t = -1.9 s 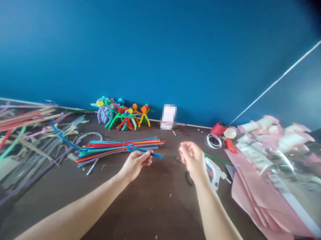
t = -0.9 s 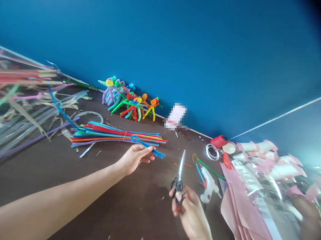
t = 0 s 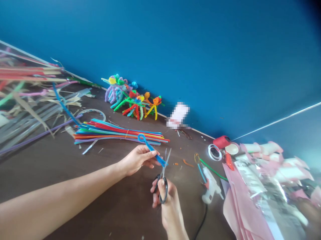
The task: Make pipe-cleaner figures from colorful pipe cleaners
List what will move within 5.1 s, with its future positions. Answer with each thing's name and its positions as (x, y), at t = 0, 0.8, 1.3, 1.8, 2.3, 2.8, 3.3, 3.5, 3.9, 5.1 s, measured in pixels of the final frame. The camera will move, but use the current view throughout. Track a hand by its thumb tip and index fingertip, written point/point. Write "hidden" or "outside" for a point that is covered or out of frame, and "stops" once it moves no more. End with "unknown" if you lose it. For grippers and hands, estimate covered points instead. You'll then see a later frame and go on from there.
blue looped pipe-cleaner figure: (151, 149) (152, 150) (151, 150) (151, 149) (156, 152) (161, 155) (163, 153) (162, 155) (157, 155) (145, 139)
black-handled scissors: (163, 175) (164, 173) (163, 173) (168, 173) (188, 173) stops
left hand: (158, 153)/(158, 155) (158, 154)/(158, 157) (158, 155)/(157, 157) (158, 153)/(157, 155) (159, 162)/(162, 160) (161, 162)/(160, 167) (161, 158)/(159, 166) (161, 156)/(162, 154) (160, 156)/(158, 158) (146, 137)/(144, 141)
right hand: (161, 178)/(153, 186) (162, 176)/(151, 189) (164, 176)/(151, 184) (169, 175)/(156, 183) (190, 177)/(197, 177) (177, 158)/(174, 157) (166, 155)/(163, 159) (164, 156)/(161, 162) (160, 158)/(157, 166) (173, 151)/(170, 150)

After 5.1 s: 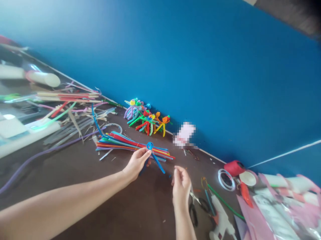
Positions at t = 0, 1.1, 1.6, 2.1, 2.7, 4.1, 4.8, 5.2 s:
blue looped pipe-cleaner figure: (151, 153) (156, 156) (156, 157) (155, 155) (157, 156) (162, 167) stops
blue pipe cleaner: hidden (142, 145) (161, 153) (206, 161) (189, 148) (168, 170) (169, 171) (169, 173)
left hand: (152, 150)/(150, 155) (156, 157)/(157, 160) (157, 157)/(157, 159) (156, 154)/(158, 150) (158, 155)/(158, 159) (162, 166)/(160, 170) (161, 166)/(159, 167) (160, 165)/(159, 166)
right hand: (177, 169)/(175, 168) (157, 149)/(156, 150) (185, 162)/(182, 164) (199, 187)/(197, 188) (188, 172)/(188, 169) (170, 171)/(165, 167) stops

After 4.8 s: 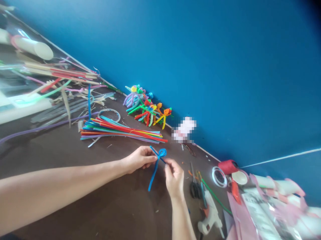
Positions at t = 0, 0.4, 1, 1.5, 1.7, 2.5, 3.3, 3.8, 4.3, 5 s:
blue looped pipe-cleaner figure: (159, 159) (159, 159) (159, 158) (159, 158) (159, 159) (159, 163) (153, 182) (160, 166) (158, 160) (160, 157)
blue pipe cleaner: (167, 164) (167, 165) (167, 166) (168, 168) (168, 171) (167, 173) (170, 185) (167, 171) (158, 167) (157, 229)
left hand: (159, 158)/(157, 159) (159, 157)/(157, 157) (159, 156)/(157, 158) (159, 157)/(156, 158) (160, 158)/(158, 159) (154, 162)/(155, 164) (151, 181)/(154, 186) (160, 165)/(157, 166) (155, 160)/(153, 164) (160, 159)/(158, 158)
right hand: (167, 164)/(162, 161) (167, 165)/(163, 162) (168, 165)/(164, 161) (165, 164)/(161, 159) (165, 164)/(161, 161) (163, 168)/(160, 167) (159, 180)/(157, 183) (163, 168)/(164, 175) (157, 167)/(155, 171) (157, 171)/(155, 164)

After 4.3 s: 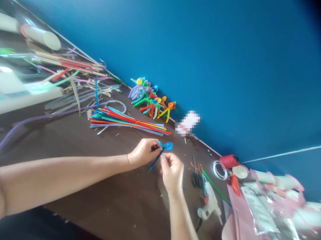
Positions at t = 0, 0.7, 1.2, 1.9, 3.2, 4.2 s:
blue looped pipe-cleaner figure: (163, 150) (165, 146) (162, 143) (162, 148) (163, 152) (162, 148)
blue pipe cleaner: (164, 156) (162, 209) (147, 194) (168, 152) (171, 159) (167, 161)
left hand: (160, 149)/(158, 153) (165, 148)/(163, 148) (162, 144)/(162, 146) (162, 148)/(162, 150) (165, 153)/(162, 157) (160, 147)/(158, 150)
right hand: (163, 155)/(160, 159) (162, 160)/(160, 154) (158, 163)/(159, 147) (173, 154)/(169, 150) (168, 154)/(165, 156) (165, 155)/(160, 152)

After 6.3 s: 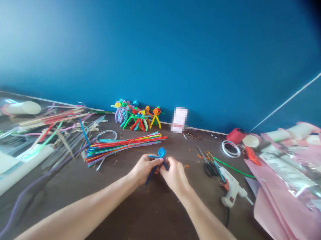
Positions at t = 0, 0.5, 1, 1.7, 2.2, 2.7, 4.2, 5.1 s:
blue looped pipe-cleaner figure: (161, 157) (161, 154) (161, 154) (151, 145) (147, 142) (147, 142) (145, 141) (157, 154)
blue pipe cleaner: (167, 167) (165, 165) (164, 192) (156, 175) (153, 171) (154, 171) (162, 165) (156, 194)
blue pipe cleaner: hidden hidden hidden hidden hidden hidden (155, 141) (230, 138)
bundle of colorful pipe cleaners: (125, 145) (125, 145) (125, 145) (125, 145) (125, 145) (125, 145) (136, 143) (140, 143)
left hand: (163, 160)/(160, 164) (163, 157)/(161, 160) (162, 156)/(160, 161) (151, 146)/(151, 149) (147, 142)/(149, 145) (147, 142)/(149, 144) (145, 140)/(149, 139) (157, 154)/(158, 158)
right hand: (163, 165)/(163, 168) (161, 164)/(158, 172) (159, 164)/(159, 164) (162, 160)/(161, 159) (158, 142)/(158, 139) (157, 142)/(157, 142) (175, 138)/(176, 139) (259, 144)/(260, 143)

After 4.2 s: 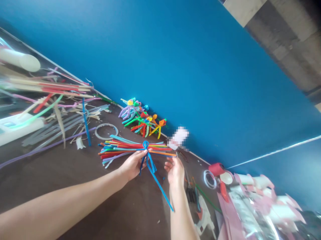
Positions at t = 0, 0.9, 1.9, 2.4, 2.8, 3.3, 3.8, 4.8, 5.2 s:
blue looped pipe-cleaner figure: (147, 151) (157, 170) (159, 175) (161, 176) (161, 173) (160, 172) stops
blue pipe cleaner: (157, 181) (147, 212) (157, 212) (159, 214) (156, 210) (156, 208) stops
blue pipe cleaner: (153, 152) (226, 180) (170, 164) (145, 157) (147, 154) (145, 149) (160, 141) (142, 152) (139, 156)
left hand: (148, 151)/(151, 150) (158, 170)/(156, 174) (159, 178)/(156, 180) (160, 179)/(159, 180) (160, 175)/(158, 173) (160, 174)/(158, 174) stops
right hand: (174, 157)/(174, 157) (247, 195)/(249, 196) (187, 184)/(187, 183) (169, 178)/(171, 178) (168, 177)/(168, 176) (166, 177)/(166, 178) (171, 174)/(170, 175) (165, 177)/(166, 172) (167, 175)/(165, 175)

